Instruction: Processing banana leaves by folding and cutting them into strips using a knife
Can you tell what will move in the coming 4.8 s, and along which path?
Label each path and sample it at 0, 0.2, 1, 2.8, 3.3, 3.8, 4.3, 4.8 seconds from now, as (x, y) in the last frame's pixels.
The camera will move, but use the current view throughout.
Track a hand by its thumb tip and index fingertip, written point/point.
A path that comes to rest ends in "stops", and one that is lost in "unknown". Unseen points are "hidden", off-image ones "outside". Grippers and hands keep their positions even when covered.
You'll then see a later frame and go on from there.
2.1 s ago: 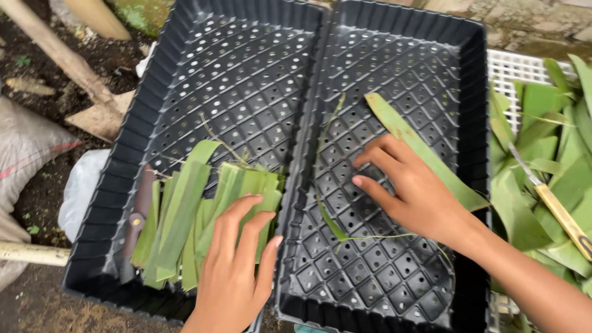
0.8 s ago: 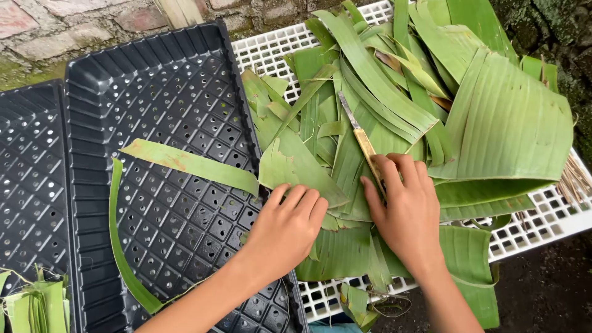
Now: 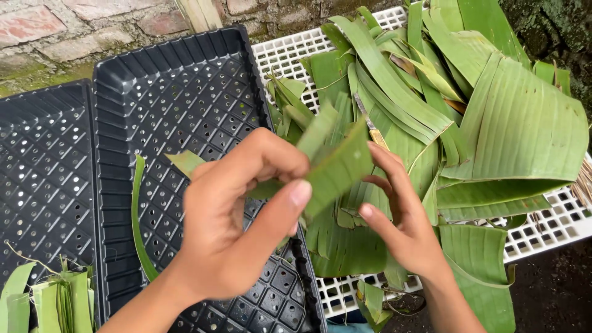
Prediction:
long banana leaf piece: (335, 168) (338, 197) (340, 215) (346, 68) (370, 91) (313, 103) (297, 73) (297, 73)
pale leaf strip with brown tip: (188, 164) (188, 164) (188, 164) (313, 174) (374, 153) (403, 144) (429, 135) hidden
large folded banana leaf: (525, 125) (525, 125) (525, 125) (525, 125) (525, 125) (525, 125) (544, 110) outside
left hand: (296, 183)/(300, 193) (272, 174)/(281, 183) (322, 143)/(320, 129) outside/(242, 32) outside (325, 96)/(319, 115) (422, 147)/(395, 138) (458, 121)/(491, 92)
right hand: (360, 205)/(366, 149) (345, 235)/(346, 178) (353, 234)/(349, 237) (444, 127)/(444, 96) (415, 161)/(410, 166) (443, 172)/(436, 174) (564, 154)/(559, 171) (525, 163)/(514, 155)

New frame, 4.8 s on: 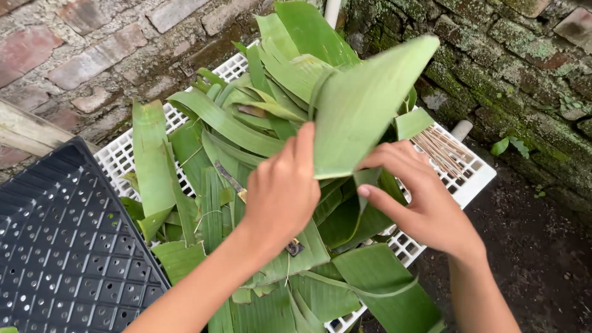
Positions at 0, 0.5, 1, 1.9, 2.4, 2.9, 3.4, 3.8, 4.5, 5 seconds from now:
utility knife with yellowish handle: (242, 193) (242, 193) (242, 193) (242, 193) (255, 191) (221, 186) (387, 223) (446, 310) (418, 297) (408, 296)
large folded banana leaf: (365, 106) (334, 123) (331, 145) (321, 176) stops
broad dark green banana leaf section: (388, 289) (388, 289) (388, 304) (373, 325) (372, 307) (364, 304) (353, 320) (351, 327) (351, 330) (354, 326)
left hand: (300, 165)/(312, 131) (270, 111)/(292, 98) (290, 196)/(280, 151) (352, 288)/(350, 255) (344, 276)/(344, 269) (344, 277)/(337, 276) (336, 271)/(334, 273) (350, 272)/(338, 271) (344, 274)/(341, 274) (345, 275)/(340, 275)
right hand: (360, 191)/(353, 182) (372, 190)/(375, 165) (388, 286)/(391, 295) (374, 290)/(380, 289) (267, 205)/(282, 191) (219, 179)/(222, 180) (400, 235)/(379, 229) (452, 326)/outside (425, 307)/(422, 281) (418, 301)/(414, 289)

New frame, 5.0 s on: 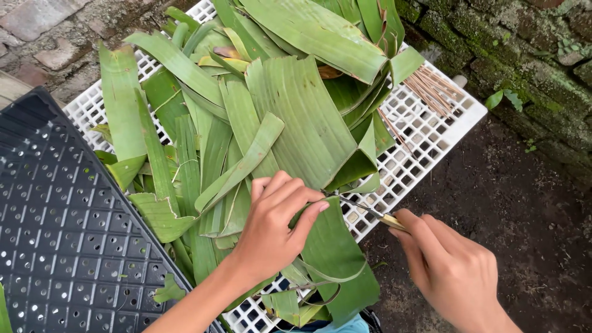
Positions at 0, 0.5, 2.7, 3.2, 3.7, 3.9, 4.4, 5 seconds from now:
utility knife with yellowish handle: (388, 220) (476, 211) (226, 167) hidden hidden hidden (234, 186) (234, 186)
broad dark green banana leaf section: (338, 259) (349, 255) hidden outside outside outside (51, 331) (75, 308)
left hand: (327, 206)/(322, 209) (313, 194)/(311, 202) unknown
right hand: (400, 231)/(397, 220) (465, 225)/(472, 208) (267, 192)/(240, 158) outside (15, 314)/(64, 312) (8, 329)/(37, 329) outside (134, 326)/outside

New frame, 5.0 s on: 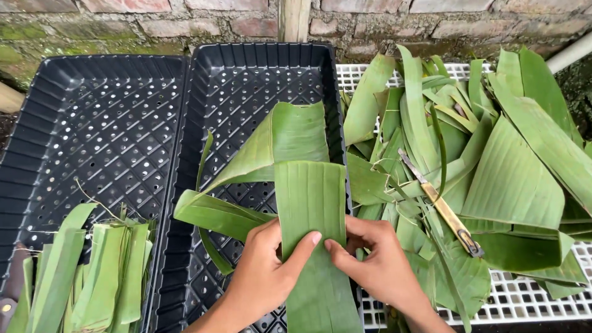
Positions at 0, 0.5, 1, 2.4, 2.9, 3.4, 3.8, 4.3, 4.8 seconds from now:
broad dark green banana leaf section: (310, 199) (316, 193) (309, 183) (310, 153) (306, 155) (303, 157) (300, 159) (305, 191) (305, 191)
green banana leaf strip: hidden hidden (349, 252) (297, 268) (297, 268) (319, 208) (390, 210) (453, 163) (346, 168)
left hand: (316, 234)/(319, 234) (323, 228)/(300, 248) (318, 222)/(302, 237) (273, 165)/(304, 145) unknown
right hand: (330, 240)/(331, 253) (336, 234)/(337, 244) (344, 222)/(359, 237) (414, 93)/(426, 96) (263, 253)/(278, 189) (341, 236)/(354, 234) (398, 228)/(387, 206) (394, 247)/(369, 225) (337, 207)/(324, 182)

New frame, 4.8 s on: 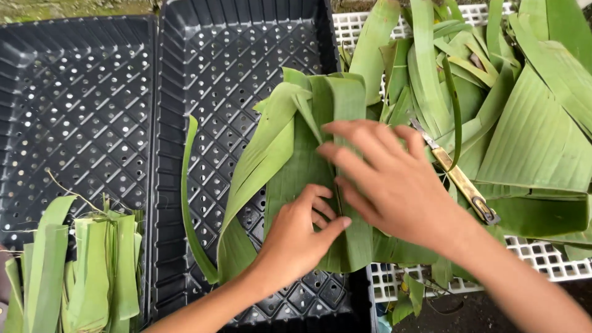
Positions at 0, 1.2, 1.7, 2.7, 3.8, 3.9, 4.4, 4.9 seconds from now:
green banana leaf strip: (352, 139) (370, 165) (318, 168) (365, 157) (310, 159) (303, 155) (294, 164) (258, 156)
narrow curled banana leaf strip: hidden (415, 119) (532, 140) (461, 147) stops
thin banana leaf strip: hidden hidden hidden hidden (350, 154) (341, 141) (330, 150) hidden
left hand: (351, 223)/(336, 202) (364, 231)/(372, 216) (333, 209)/(329, 213) (357, 228)/(336, 242) (332, 224)/(334, 218) (331, 223)/(332, 217) (310, 215)/(309, 221) (277, 198)/(283, 193)
right hand: (344, 185)/(328, 158) (381, 213)/(387, 205) (483, 175)/(507, 171) (361, 230)/(367, 235) (338, 227)/(336, 229) (337, 225)/(349, 233) (399, 202)/(399, 215) (512, 230)/(510, 244)

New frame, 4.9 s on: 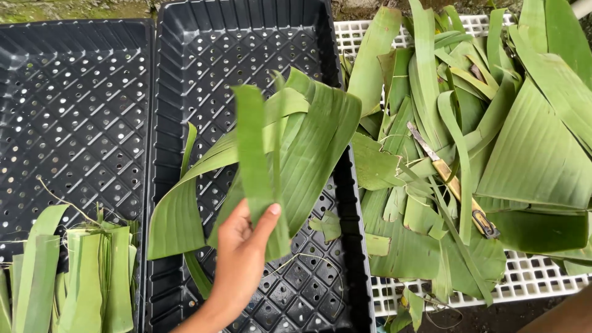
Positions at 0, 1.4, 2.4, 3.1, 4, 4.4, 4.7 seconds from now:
broad dark green banana leaf section: (305, 157) (305, 157) (305, 157) (305, 157) (305, 157) (300, 171) (303, 187)
green banana leaf strip: (256, 166) (300, 169) (332, 152) (339, 160) (351, 144) (364, 155) (376, 145)
thin banana leaf strip: hidden (413, 163) (358, 174) (361, 123) hidden hidden hidden
left hand: (275, 211)/(282, 205) (315, 223)/(295, 234) (333, 232)/(331, 214) (327, 227)/(319, 230) (322, 239)/(311, 255) (308, 268)/(331, 269) (288, 253)/(275, 292)
right hand: (512, 247)/(510, 261) (382, 217)/(389, 239) (349, 226)/(365, 245) (335, 243)/(351, 258) (334, 241)/(331, 239) (352, 236)/(341, 226) (358, 237)/(343, 217)

